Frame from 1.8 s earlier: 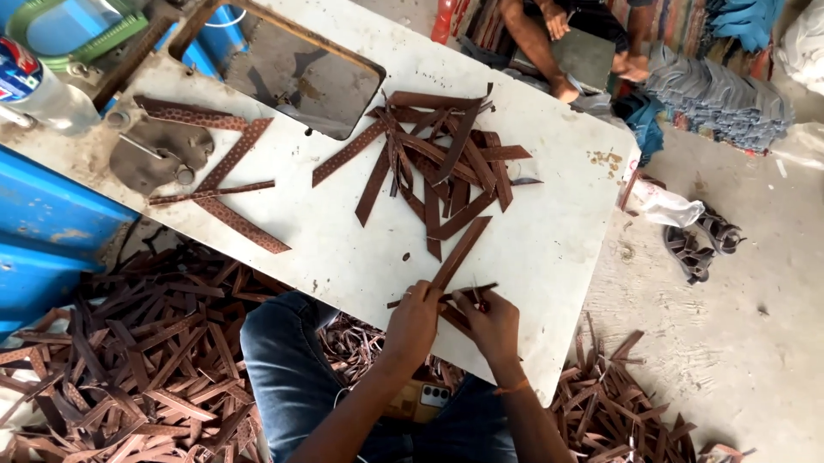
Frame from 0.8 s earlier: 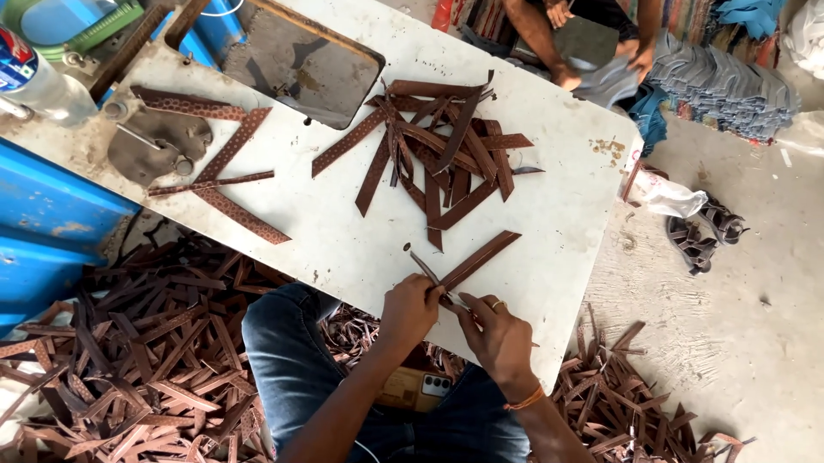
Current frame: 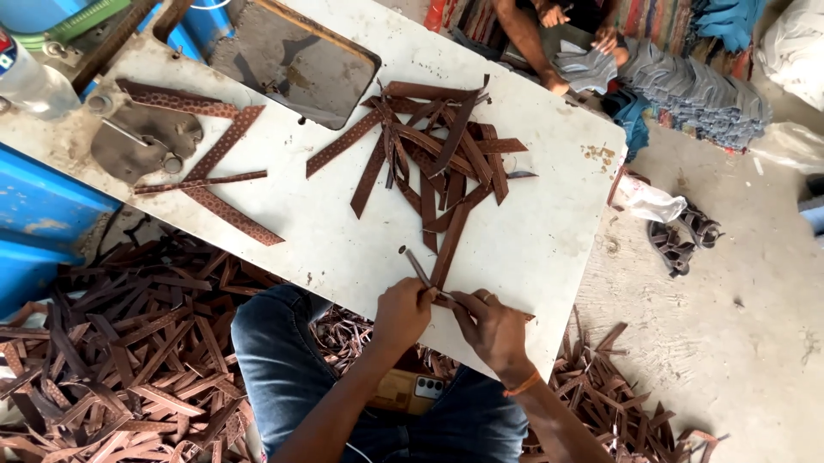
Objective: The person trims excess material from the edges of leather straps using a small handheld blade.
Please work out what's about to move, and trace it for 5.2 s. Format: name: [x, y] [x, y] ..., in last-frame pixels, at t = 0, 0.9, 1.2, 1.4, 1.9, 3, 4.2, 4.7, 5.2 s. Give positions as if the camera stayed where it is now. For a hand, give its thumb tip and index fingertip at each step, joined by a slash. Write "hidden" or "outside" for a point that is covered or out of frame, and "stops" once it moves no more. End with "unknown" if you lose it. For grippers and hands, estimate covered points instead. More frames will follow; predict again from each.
thin dark leather strip: [421, 273] [411, 282] [415, 283] [417, 282] [419, 284] [406, 280] [413, 293] [406, 286] [407, 288]
left hand: [433, 289]/[427, 296] [429, 296]/[426, 296] [430, 294]/[424, 301] [431, 295]/[422, 303] [433, 298]/[423, 302] [425, 295]/[422, 299] [420, 296]/[415, 295] stops

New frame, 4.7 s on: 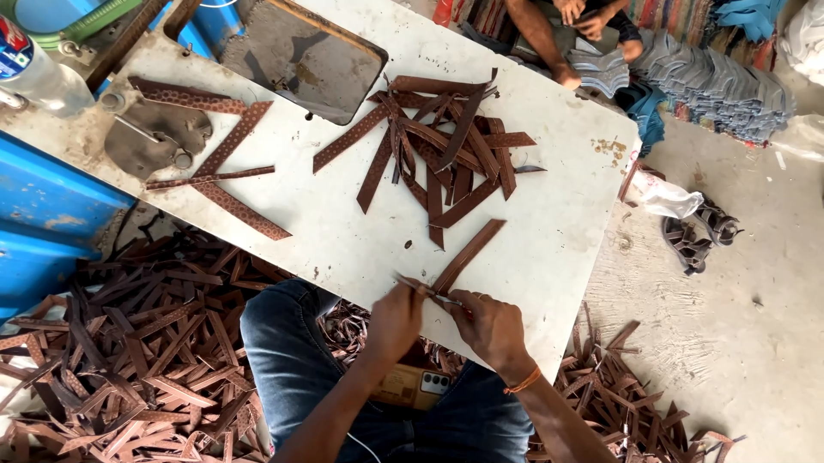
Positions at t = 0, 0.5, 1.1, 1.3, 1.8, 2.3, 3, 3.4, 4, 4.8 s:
small red-handled thread snips: [451, 302] [454, 299] [449, 298] [455, 303] [466, 296] [469, 311] [427, 144] [454, 277] [482, 327] [482, 310]
brown V-shaped leather strap: [448, 277] [446, 275] [445, 274] [447, 276] [446, 274] [469, 277] hidden hidden hidden hidden
brown V-shaped leather strap: hidden hidden hidden hidden hidden hidden [442, 148] [425, 300] [439, 284] [449, 275]
thin dark leather strip: [413, 283] [414, 285] [407, 286] [403, 281] [395, 275] [321, 332] hidden hidden hidden hidden
thin dark leather strip: hidden hidden hidden hidden hidden hidden hidden [382, 276] [447, 298] [443, 302]
left hand: [425, 290]/[420, 292] [424, 291]/[417, 291] [423, 295]/[416, 296] [417, 287]/[417, 286] [411, 285]/[412, 286] [325, 338]/[340, 341] [398, 350]/[401, 348] [425, 301]/[415, 282] [436, 309]/[424, 333] [443, 306]/[441, 294]
right hand: [450, 306]/[453, 296] [449, 300]/[453, 287] [447, 300]/[449, 290] [452, 306]/[456, 290] [450, 300]/[456, 290] [454, 314]/[455, 303] [425, 155]/[441, 132] [441, 285]/[432, 258] [481, 334]/[486, 312] [467, 304]/[464, 305]

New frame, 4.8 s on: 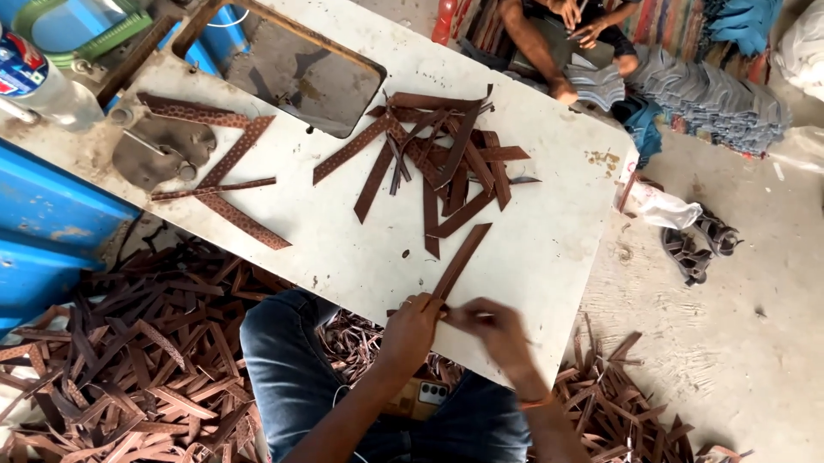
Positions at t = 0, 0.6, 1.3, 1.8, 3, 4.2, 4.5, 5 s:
small red-handled thread snips: [479, 319] [463, 312] [461, 318] [456, 315] [459, 317] [456, 318] [450, 314] [448, 311]
thin dark leather strip: [440, 311] [436, 306] [436, 305] [437, 308] [423, 305] stops
left hand: [440, 316]/[438, 303] [437, 302]/[436, 303] [438, 303]/[435, 304] [441, 307]/[434, 310] [428, 301]/[429, 304] [422, 308]/[419, 309] stops
right hand: [463, 313]/[461, 314] [465, 316]/[472, 307] [456, 321]/[459, 308] [455, 320]/[456, 307] [457, 323]/[454, 303] [454, 320]/[450, 303] [448, 317]/[446, 304] [450, 317]/[453, 308]

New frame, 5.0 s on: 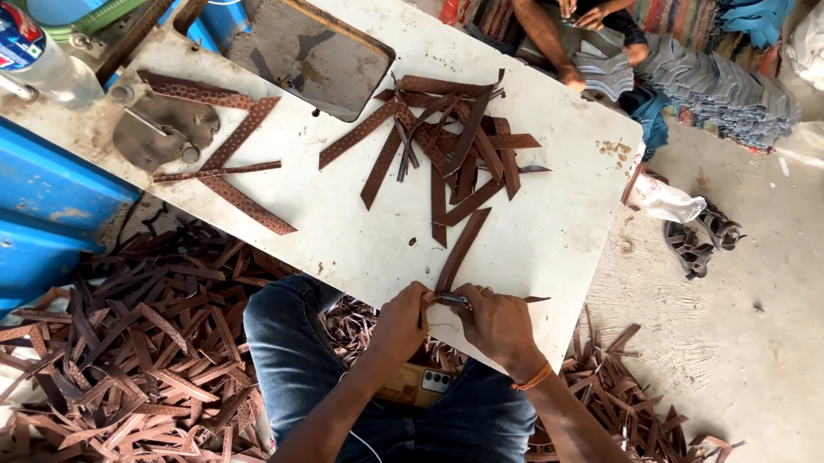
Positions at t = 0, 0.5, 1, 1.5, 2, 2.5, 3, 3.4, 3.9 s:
small red-handled thread snips: [453, 300] [456, 305] [450, 303] [463, 324] hidden hidden hidden [578, 309] hidden
brown V-shaped leather strap: [447, 277] [443, 276] [443, 276] [437, 289] [375, 268] hidden hidden hidden hidden
brown V-shaped leather strap: [373, 121] [373, 121] [373, 121] [373, 121] [373, 121] [373, 121] [388, 144] [479, 295] [451, 270]
thin dark leather strip: [430, 297] [421, 297] [423, 300] [432, 315] hidden hidden hidden hidden hidden
thin dark leather strip: hidden hidden hidden hidden hidden hidden hidden [483, 282] [466, 281]
left hand: [428, 298]/[421, 299] [415, 292]/[417, 295] [418, 294]/[417, 300] [398, 304]/[406, 305] [350, 325]/[359, 323] [381, 220]/[382, 218] [387, 143]/[381, 136] [439, 281]/[465, 284] [441, 303]/[449, 286]
right hand: [455, 306]/[458, 296] [450, 313]/[457, 298] [446, 308]/[452, 300] [454, 321]/[460, 309] [413, 325]/[398, 300] [456, 282]/[451, 279] [452, 283]/[447, 282] [574, 291]/[550, 288] [499, 279]/[495, 259]

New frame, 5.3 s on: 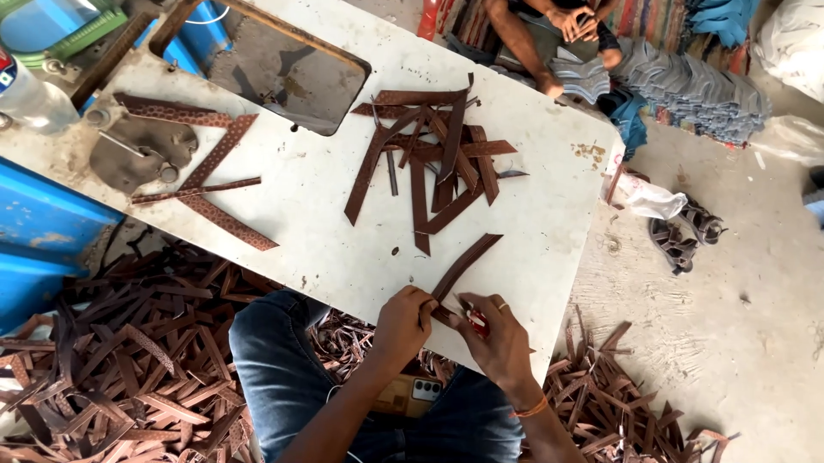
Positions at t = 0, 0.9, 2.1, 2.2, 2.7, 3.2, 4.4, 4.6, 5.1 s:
small red-handled thread snips: [475, 318] [448, 311] [453, 318] [453, 318] [452, 318] [448, 316] [440, 312] [434, 310] [476, 323]
brown V-shaped leather strap: [444, 286] [444, 286] [440, 290] [440, 290] [439, 291] [441, 290] [435, 287] [433, 285] [475, 297]
thin dark leather strip: [429, 304] [434, 309] [424, 309] [424, 309] [420, 310] [407, 306] [414, 305] [411, 305] [298, 342]
left hand: [429, 304]/[432, 304] [434, 319]/[433, 307] [424, 305]/[424, 306] [425, 305]/[425, 306] [418, 304]/[420, 306] [418, 301]/[423, 305] [407, 304]/[406, 304] [406, 302]/[406, 305] [307, 337]/[322, 340]
right hand: [452, 318]/[464, 295] [455, 315]/[452, 304] [452, 323]/[453, 307] [450, 320]/[451, 305] [450, 322]/[452, 306] [446, 319]/[446, 307] [440, 320]/[441, 305] [435, 313]/[438, 307] [460, 328]/[471, 319]

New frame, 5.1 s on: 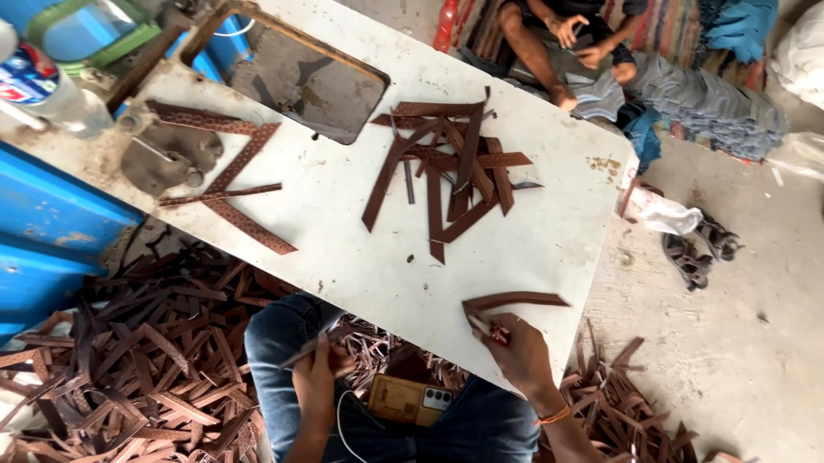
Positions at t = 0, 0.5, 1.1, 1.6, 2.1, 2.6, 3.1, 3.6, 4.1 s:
small red-handled thread snips: [489, 331] [477, 316] [485, 325] [559, 308] [511, 308] [461, 308] [490, 323] [465, 320] [461, 316]
brown V-shaped leather strap: [436, 231] [436, 231] [446, 241] [466, 266] [451, 283] [450, 284] [457, 291] [456, 289] [450, 287]
left hand: [321, 339]/[335, 343] [413, 362]/[401, 364] [435, 190]/[435, 167] [441, 285]/[452, 270] [443, 309]/[442, 298] [441, 314]/[437, 300] [444, 306]/[442, 306] stops
right hand: [473, 335]/[484, 326] [465, 313]/[463, 298] [475, 312]/[478, 318] [557, 300]/[524, 301] [501, 318]/[500, 310] [447, 303]/[447, 303] [463, 325]/[485, 299] [461, 323]/[463, 312] [458, 318]/[460, 311]

